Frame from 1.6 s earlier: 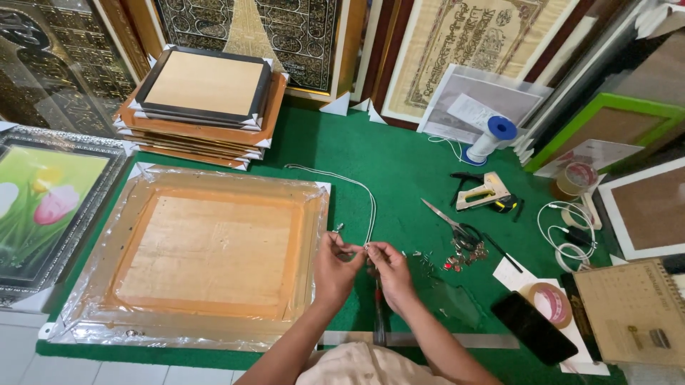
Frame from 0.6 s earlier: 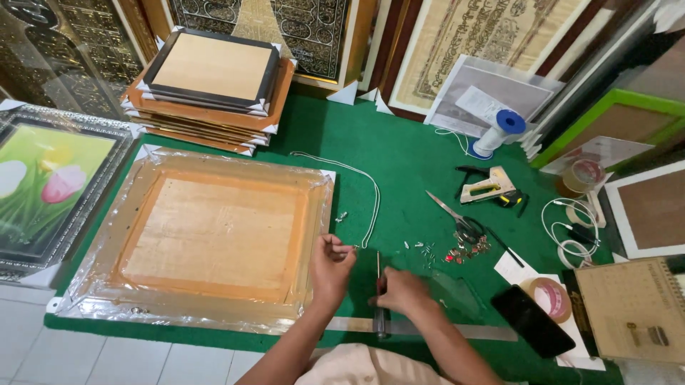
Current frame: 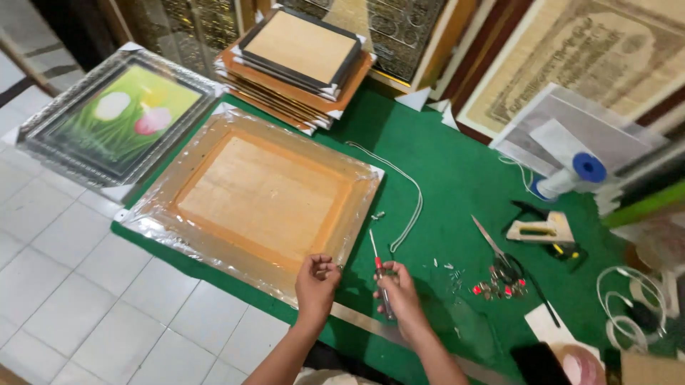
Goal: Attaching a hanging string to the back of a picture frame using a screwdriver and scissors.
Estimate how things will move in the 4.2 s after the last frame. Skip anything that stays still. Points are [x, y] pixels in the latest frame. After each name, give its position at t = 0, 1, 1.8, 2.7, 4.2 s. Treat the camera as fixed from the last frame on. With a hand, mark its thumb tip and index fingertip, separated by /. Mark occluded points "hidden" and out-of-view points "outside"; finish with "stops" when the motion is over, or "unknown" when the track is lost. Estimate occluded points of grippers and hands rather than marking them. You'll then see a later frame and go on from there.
red and black screwdriver: [380, 276] [129, 303] [242, 188] [271, 159] [234, 76]
small metal hanger with screw: [337, 267] [120, 276] hidden hidden [266, 119]
left hand: [334, 271]/[329, 261] [124, 281]/[115, 282] [185, 187]/[175, 180] [230, 168]/[227, 161] [263, 118]/[265, 118]
right hand: [379, 278]/[381, 268] [175, 314]/[178, 286] [265, 206]/[274, 195] [286, 181]/[294, 177] [264, 102]/[268, 86]

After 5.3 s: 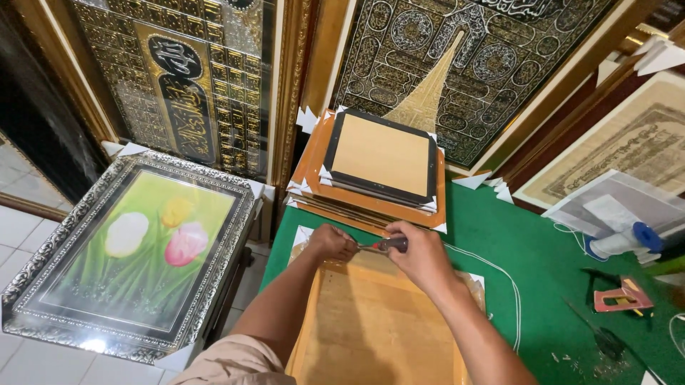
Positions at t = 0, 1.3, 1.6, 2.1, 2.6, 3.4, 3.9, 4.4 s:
red and black screwdriver: [384, 245] [382, 235] stops
right hand: [391, 251]/[386, 229] [393, 240]/[382, 227] [393, 241]/[381, 225] [390, 238]/[380, 224] [391, 237]/[380, 224] [394, 235]/[391, 217] stops

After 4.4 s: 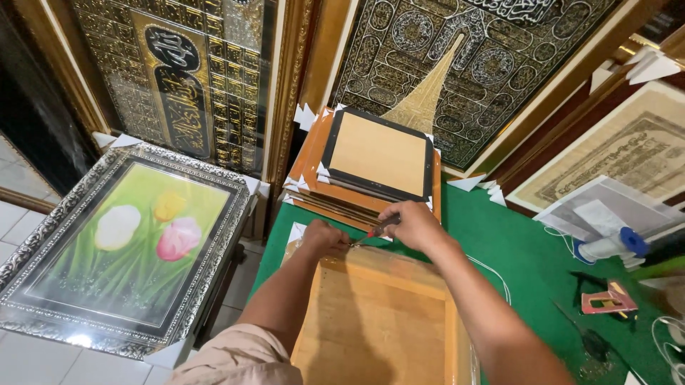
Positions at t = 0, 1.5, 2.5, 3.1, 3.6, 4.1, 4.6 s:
red and black screwdriver: [378, 229] [373, 233] [368, 237] [370, 241] [372, 240] stops
left hand: [341, 236]/[339, 243] [328, 226]/[335, 230] [355, 244]/[339, 241] [355, 247]/[337, 242] [356, 248]/[340, 243] [353, 246]/[341, 240] [351, 250]/[344, 241]
right hand: [386, 231]/[381, 221] [381, 237]/[373, 229] [370, 230]/[377, 230] [372, 233]/[377, 240] [376, 231]/[378, 246] [383, 238]/[382, 245] [379, 232]/[377, 235]

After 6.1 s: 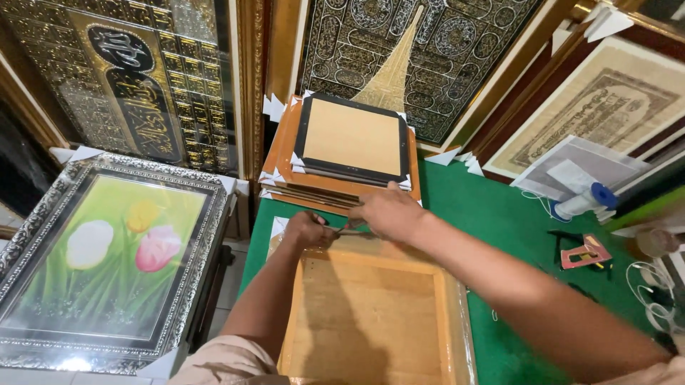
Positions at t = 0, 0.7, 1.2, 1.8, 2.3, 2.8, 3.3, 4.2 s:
left hand: [330, 238]/[324, 227] [338, 244]/[329, 235] [332, 239]/[326, 231] [335, 237]/[324, 229] [330, 236]/[325, 229] [335, 243]/[328, 231] [328, 227]/[325, 227] [344, 243]/[336, 238]
right hand: [367, 224]/[370, 221] [358, 234]/[372, 229] [368, 228]/[363, 223] [366, 222]/[365, 227] [374, 224]/[364, 207] [359, 219]/[364, 225] [355, 218]/[361, 225] [359, 211]/[350, 214]

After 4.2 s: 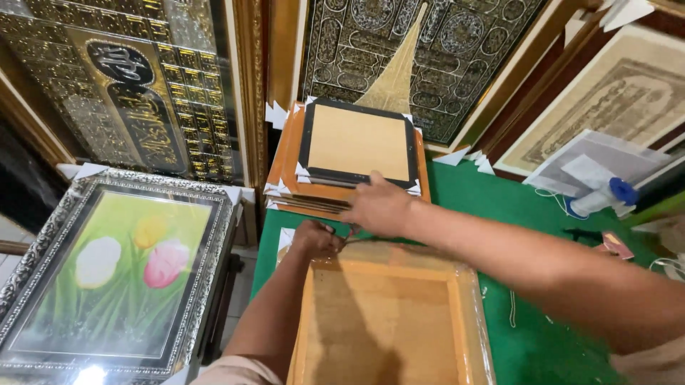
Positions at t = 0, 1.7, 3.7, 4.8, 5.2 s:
red and black screwdriver: [353, 231] [357, 232] [362, 227] [398, 295] [406, 323]
left hand: [349, 248]/[341, 243] [341, 237]/[333, 225] [321, 226]/[328, 227] [346, 305]/[340, 274] [355, 358]/[351, 324]
right hand: [363, 217]/[354, 220] [365, 223]/[367, 216] [367, 221]/[371, 219] [413, 315]/[407, 302] [421, 359]/[424, 338]

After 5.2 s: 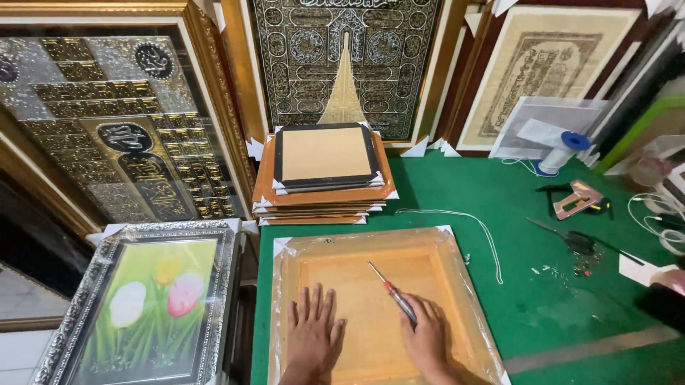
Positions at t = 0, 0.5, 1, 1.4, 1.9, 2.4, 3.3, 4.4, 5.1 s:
red and black screwdriver: [393, 292] [424, 281] [513, 267] [508, 259] [513, 269] stops
white string: [475, 218] [475, 218] [475, 218] [526, 211] [446, 287] [384, 309] [391, 252] [569, 259] [568, 226]
left hand: [343, 320]/[331, 289] [346, 316]/[330, 290] [467, 309]/[453, 281] [497, 281]/[497, 285] [375, 257]/[387, 259] [302, 295]/[308, 292] [387, 264]/[393, 270] [515, 270]/[519, 269] [519, 231]/[517, 231]
right hand: [404, 314]/[403, 295] [440, 295]/[438, 285] [515, 285]/[516, 272] [506, 270]/[505, 271] [458, 302]/[457, 301] [447, 288]/[440, 293] [380, 259]/[376, 258] [565, 256]/[553, 261] [574, 245]/[570, 246]

